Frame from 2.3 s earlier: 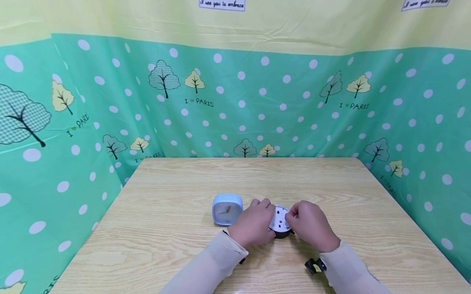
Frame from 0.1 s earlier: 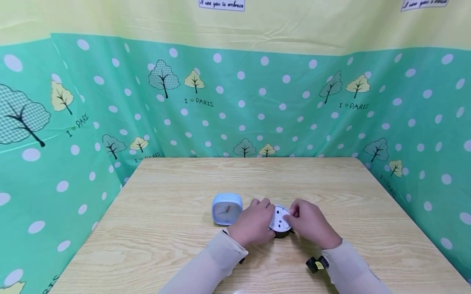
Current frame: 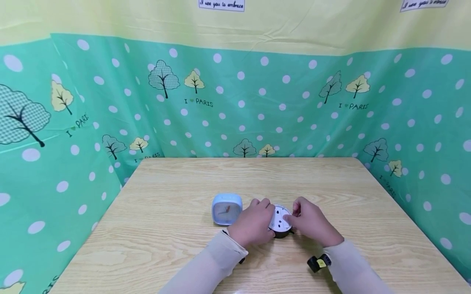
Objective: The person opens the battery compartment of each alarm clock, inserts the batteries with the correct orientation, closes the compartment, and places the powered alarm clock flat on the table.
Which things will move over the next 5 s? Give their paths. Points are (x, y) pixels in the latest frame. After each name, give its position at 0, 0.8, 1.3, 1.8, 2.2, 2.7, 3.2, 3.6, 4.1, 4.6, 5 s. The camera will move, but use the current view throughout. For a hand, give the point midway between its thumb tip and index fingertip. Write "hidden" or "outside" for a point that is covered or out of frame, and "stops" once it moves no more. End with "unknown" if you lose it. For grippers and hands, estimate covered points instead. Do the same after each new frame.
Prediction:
left hand: (270, 223) (270, 223) (270, 222) (270, 223) (271, 223) (270, 223) (267, 224) (259, 219) (255, 220) (259, 213) (265, 209)
right hand: (287, 217) (285, 219) (286, 220) (285, 221) (284, 217) (284, 217) (285, 217) (290, 211) (295, 207) stops

